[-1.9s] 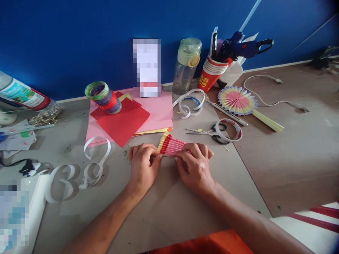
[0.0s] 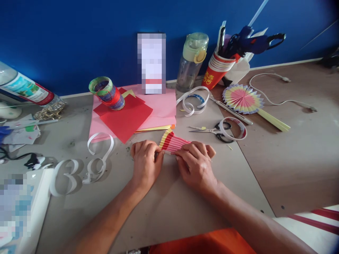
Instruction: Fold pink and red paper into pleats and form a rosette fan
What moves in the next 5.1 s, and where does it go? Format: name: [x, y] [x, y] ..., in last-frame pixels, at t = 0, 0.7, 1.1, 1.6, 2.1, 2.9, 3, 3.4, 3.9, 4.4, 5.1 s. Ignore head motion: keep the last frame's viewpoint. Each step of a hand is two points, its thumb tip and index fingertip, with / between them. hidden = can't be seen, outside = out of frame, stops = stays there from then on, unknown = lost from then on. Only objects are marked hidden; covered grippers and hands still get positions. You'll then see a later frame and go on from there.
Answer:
left hand: [162, 151]/[160, 153] [161, 151]/[160, 153] [163, 153]/[160, 155] [163, 152]/[161, 156] [162, 151]/[160, 154] [161, 151]/[160, 154] [161, 151]/[160, 153] [161, 149]/[160, 151] [157, 147]/[159, 147] stops
right hand: [180, 156]/[176, 155] [185, 159]/[180, 152] [181, 157]/[176, 153] [179, 158]/[174, 152] [179, 158]/[174, 153] [178, 161]/[167, 154] [177, 161]/[168, 155] [176, 160]/[168, 153] [176, 160]/[168, 153] [172, 161]/[165, 148] [172, 161]/[166, 148]

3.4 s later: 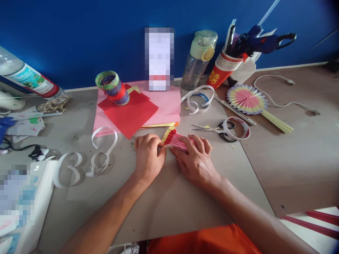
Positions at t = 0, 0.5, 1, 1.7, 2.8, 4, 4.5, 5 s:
pleated pink, red and yellow paper: [181, 142] [181, 141] [180, 141] [180, 141] [183, 143] [179, 117] [182, 122] [186, 129]
left hand: [164, 145]/[163, 147] [161, 143]/[162, 144] [161, 143]/[162, 144] [162, 141]/[161, 143] [159, 147]/[160, 148] [160, 147]/[155, 151] [162, 147]/[154, 145] [160, 147]/[156, 135]
right hand: [179, 157]/[172, 150] [179, 157]/[171, 150] [175, 157]/[169, 144] [175, 158]/[169, 145] [185, 161]/[176, 150] [183, 147]/[171, 150] [171, 146]/[164, 147] [174, 145]/[168, 148]

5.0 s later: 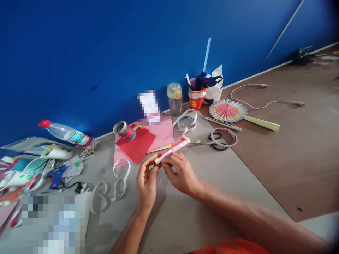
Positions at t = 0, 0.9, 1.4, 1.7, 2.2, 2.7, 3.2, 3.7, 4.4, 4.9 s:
pleated pink, red and yellow paper: [173, 150] [168, 148] [167, 150] [167, 148] [167, 147] [167, 147] [166, 146] [169, 149] [169, 152] [168, 151]
left hand: [156, 166]/[154, 158] [160, 168]/[160, 166] [160, 170]/[161, 167] [161, 171]/[162, 168] [161, 171]/[162, 168] [162, 172]/[164, 170] [162, 172]/[164, 168] [162, 169]/[162, 168] [159, 167]/[160, 168] [158, 168]/[160, 168]
right hand: [166, 163]/[162, 166] [167, 166]/[164, 168] [167, 166]/[166, 170] [166, 166]/[165, 170] [167, 165]/[166, 171] [169, 167]/[167, 171] [169, 166]/[167, 170] [169, 165]/[169, 170] [173, 142]/[164, 134] [161, 121]/[154, 112]

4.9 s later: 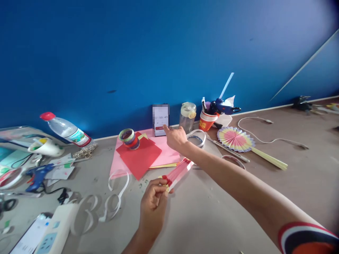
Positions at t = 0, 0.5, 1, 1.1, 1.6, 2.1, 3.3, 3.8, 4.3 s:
right hand: [171, 136]/[165, 125] [176, 145]/[169, 139] [179, 193]/[174, 196] [178, 193]/[173, 196] [177, 193]/[174, 197] [176, 192]/[174, 197] [175, 189]/[175, 194] stops

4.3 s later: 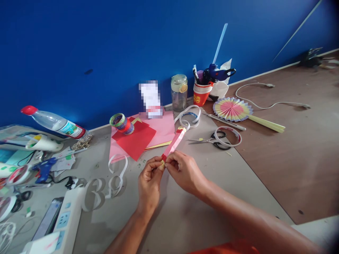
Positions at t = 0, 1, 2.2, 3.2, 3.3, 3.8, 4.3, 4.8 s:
pleated pink, red and yellow paper: [174, 144] [174, 146] [176, 148] [176, 149] [176, 149] [176, 150] [174, 151] [172, 150]

